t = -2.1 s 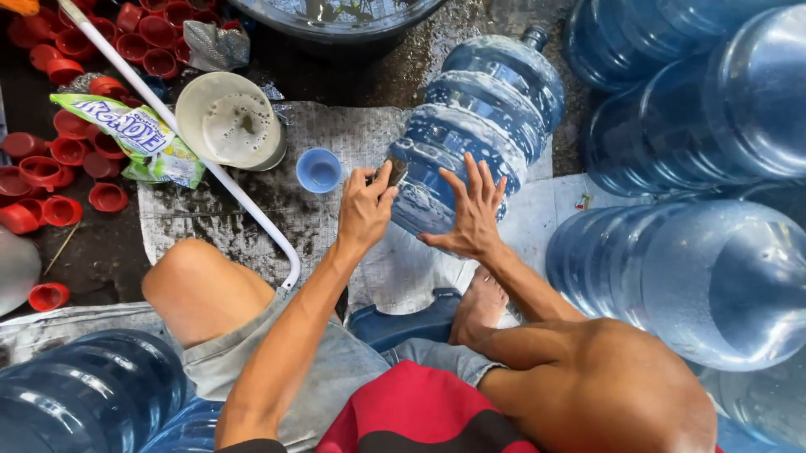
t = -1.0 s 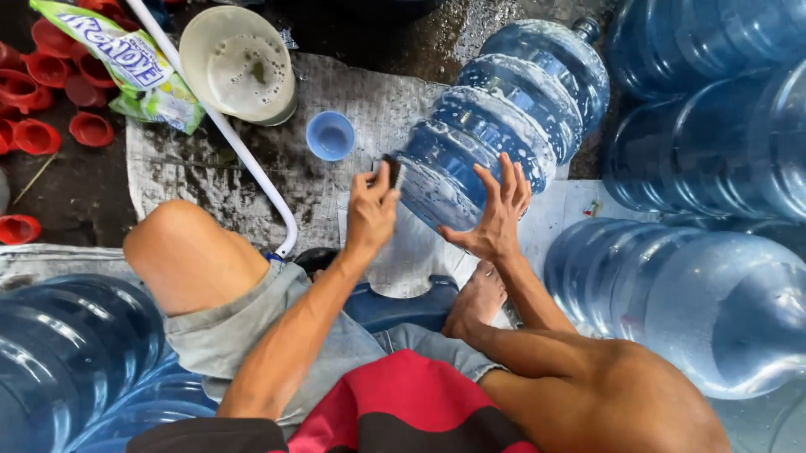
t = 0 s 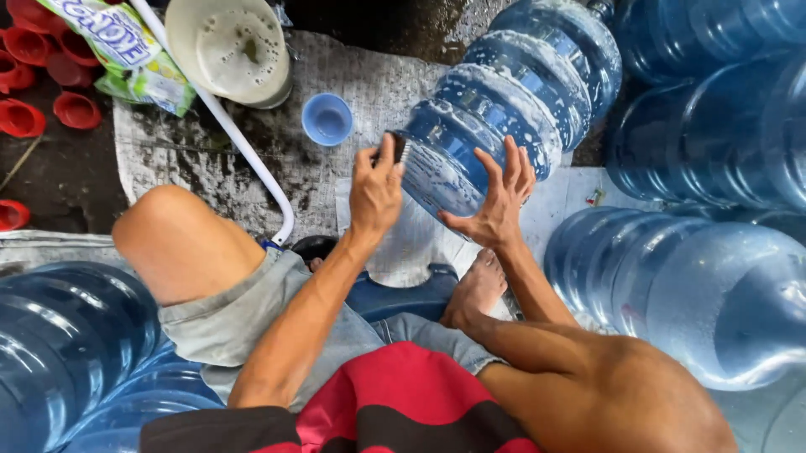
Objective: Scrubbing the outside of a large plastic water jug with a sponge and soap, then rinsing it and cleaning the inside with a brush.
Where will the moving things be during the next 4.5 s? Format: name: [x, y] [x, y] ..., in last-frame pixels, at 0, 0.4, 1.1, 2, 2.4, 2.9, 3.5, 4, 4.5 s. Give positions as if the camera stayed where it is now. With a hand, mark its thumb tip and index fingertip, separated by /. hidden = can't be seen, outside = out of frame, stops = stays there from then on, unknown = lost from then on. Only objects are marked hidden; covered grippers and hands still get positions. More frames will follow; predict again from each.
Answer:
large blue plastic water jug: [509, 111] [506, 105] [509, 113] [511, 115] [503, 114] [505, 107] [532, 140] [529, 127] [527, 124]
small black hand scrub brush: [397, 148] [420, 177] [405, 126] [403, 147] [387, 152] [427, 184] [424, 155] [406, 160] [397, 145]
left hand: [397, 165]/[390, 136] [434, 196]/[427, 158] [404, 145]/[405, 118] [411, 169]/[405, 140] [391, 168]/[379, 142] [435, 202]/[415, 168] [425, 176]/[419, 143] [413, 168]/[396, 135] [406, 162]/[392, 131]
right hand: [432, 214]/[476, 149] [437, 202]/[471, 146] [441, 219]/[484, 158] [445, 226]/[491, 167] [442, 226]/[488, 164] [441, 222]/[488, 160] [469, 250]/[529, 205] [451, 201]/[480, 140] [450, 214]/[480, 156]

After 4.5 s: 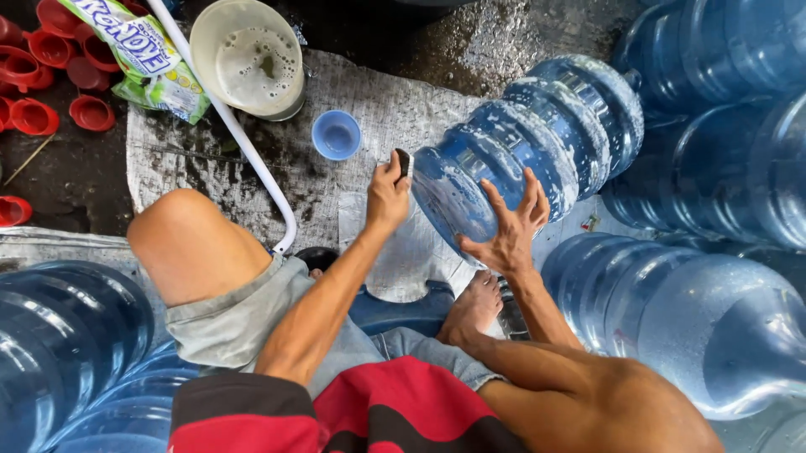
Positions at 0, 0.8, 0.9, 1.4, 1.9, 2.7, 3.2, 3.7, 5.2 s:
large blue plastic water jug: [529, 154] [527, 157] [527, 157] [522, 164] [528, 159] [512, 143] [511, 137] [508, 140] [526, 130]
small black hand scrub brush: [403, 166] [426, 165] [433, 177] [411, 179] [423, 188] [434, 197] [442, 190] [401, 169] [450, 169]
left hand: [411, 183]/[399, 153] [433, 190]/[434, 155] [441, 199]/[436, 158] [417, 185]/[394, 161] [429, 192]/[413, 166] [437, 210]/[418, 176] [450, 211]/[449, 182] [410, 187]/[397, 160] [449, 191]/[448, 166]

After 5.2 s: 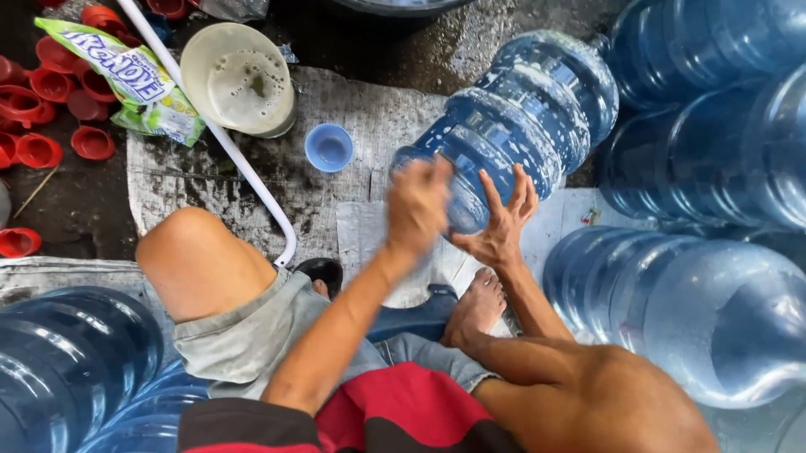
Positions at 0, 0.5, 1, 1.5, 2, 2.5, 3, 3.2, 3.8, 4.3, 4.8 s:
large blue plastic water jug: [511, 131] [506, 136] [517, 135] [506, 129] [503, 136] [517, 157] [515, 156] [514, 156] [518, 156] [520, 155] [514, 155]
small black hand scrub brush: [440, 174] [397, 143] [431, 142] [485, 219] [454, 190] [402, 184] [399, 191] [395, 189] [400, 192] [429, 193] [405, 203]
left hand: [440, 196]/[437, 171] [396, 155]/[392, 138] [433, 158]/[428, 131] [470, 230]/[496, 211] [455, 204]/[463, 180] [402, 180]/[395, 163] [400, 186]/[388, 167] [397, 183]/[384, 167] [399, 185]/[387, 175] [433, 196]/[416, 166] [401, 195]/[392, 193]
right hand: [445, 233]/[481, 173] [442, 233]/[477, 172] [498, 178]/[500, 147] [493, 175]/[495, 143] [494, 178]/[495, 148] [488, 220]/[521, 187] [450, 227]/[496, 172] [449, 228]/[496, 171] [453, 229]/[497, 174] [467, 209]/[494, 167] [464, 209]/[492, 167]

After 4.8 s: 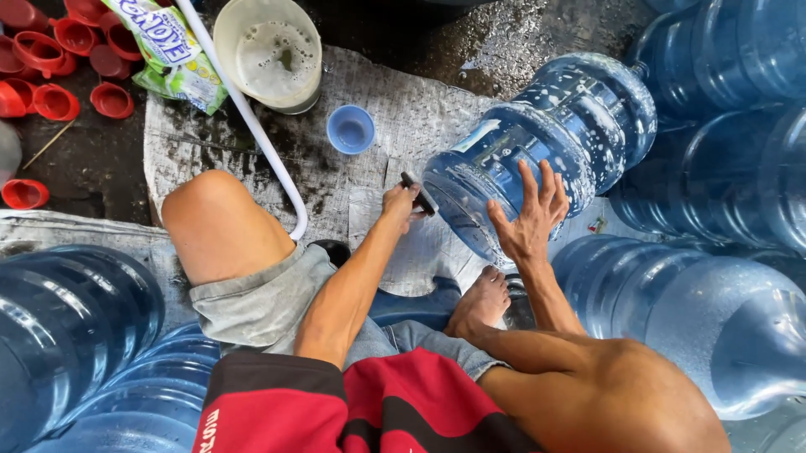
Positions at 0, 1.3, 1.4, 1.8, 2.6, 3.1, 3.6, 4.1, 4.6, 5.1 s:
large blue plastic water jug: [543, 154] [551, 152] [550, 149] [549, 149] [546, 150] [556, 149] [553, 141] [528, 133] [535, 136] [539, 143]
small black hand scrub brush: [419, 194] [449, 158] [475, 167] [443, 158] [437, 157] [470, 175] [457, 158] [428, 177] [431, 187] [396, 195]
left hand: [417, 186]/[407, 182] [458, 175]/[452, 153] [474, 184]/[474, 160] [444, 178]/[441, 153] [439, 168]/[430, 153] [474, 196]/[471, 167] [452, 175]/[446, 149] [429, 181]/[417, 165] [428, 198]/[421, 183] [387, 191]/[389, 190]
right hand: [487, 203]/[519, 164] [491, 205]/[512, 168] [490, 202]/[511, 165] [489, 204]/[510, 167] [502, 230]/[517, 186] [504, 229]/[520, 185] [466, 233]/[476, 175] [536, 215]/[565, 170] [525, 193]/[587, 176] [534, 192]/[586, 189]

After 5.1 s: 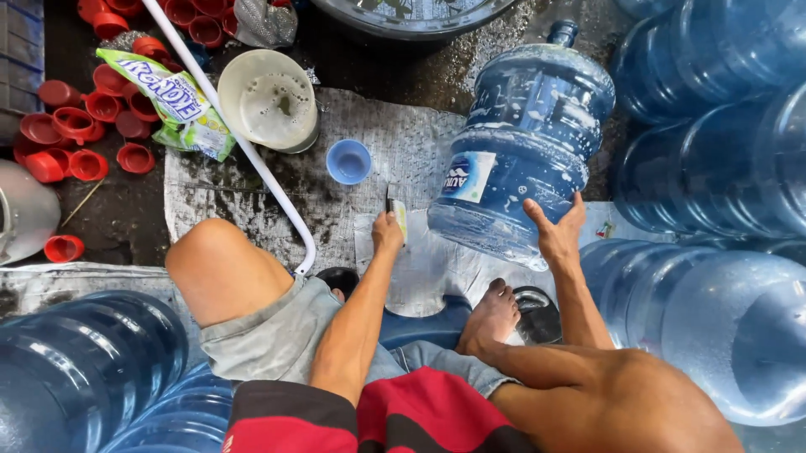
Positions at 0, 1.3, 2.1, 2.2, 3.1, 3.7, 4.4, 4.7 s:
large blue plastic water jug: [524, 154] [541, 130] [549, 140] [546, 143] [544, 135] [533, 137] [535, 123] [533, 123]
small blue plastic cup: [348, 161] outside [618, 2] outside [532, 39] [534, 113] outside outside
left hand: [390, 213]/[392, 212] outside [572, 24]/outside [563, 16]/outside [524, 78]/[523, 59] [522, 124]/[493, 83] outside outside
right hand: [523, 200]/[578, 193] [486, 173]/[560, 137] [488, 174]/[558, 138] [486, 176]/[556, 139] [480, 172]/[545, 136] [560, 208]/[576, 200] [492, 153]/[566, 119] [490, 148]/[561, 115]

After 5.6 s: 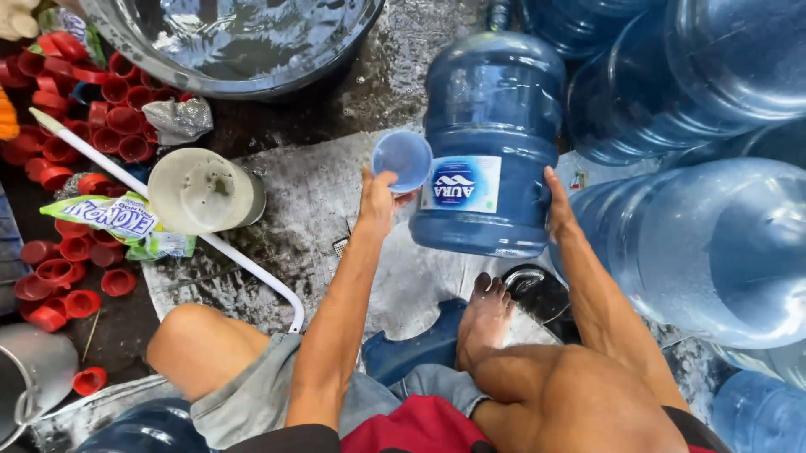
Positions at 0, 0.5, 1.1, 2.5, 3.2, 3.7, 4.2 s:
large blue plastic water jug: [489, 143] [448, 193] [423, 211] [460, 53] [478, 24] [470, 43] [476, 45]
small blue plastic cup: [402, 160] [342, 177] [306, 220] outside outside outside outside
left hand: [394, 177]/[384, 165] [353, 217]/[346, 211] [318, 229]/[307, 236] outside [312, 10]/outside unknown
right hand: [546, 165]/[544, 163] [474, 237]/[506, 228] [494, 93]/[488, 101] outside outside outside outside

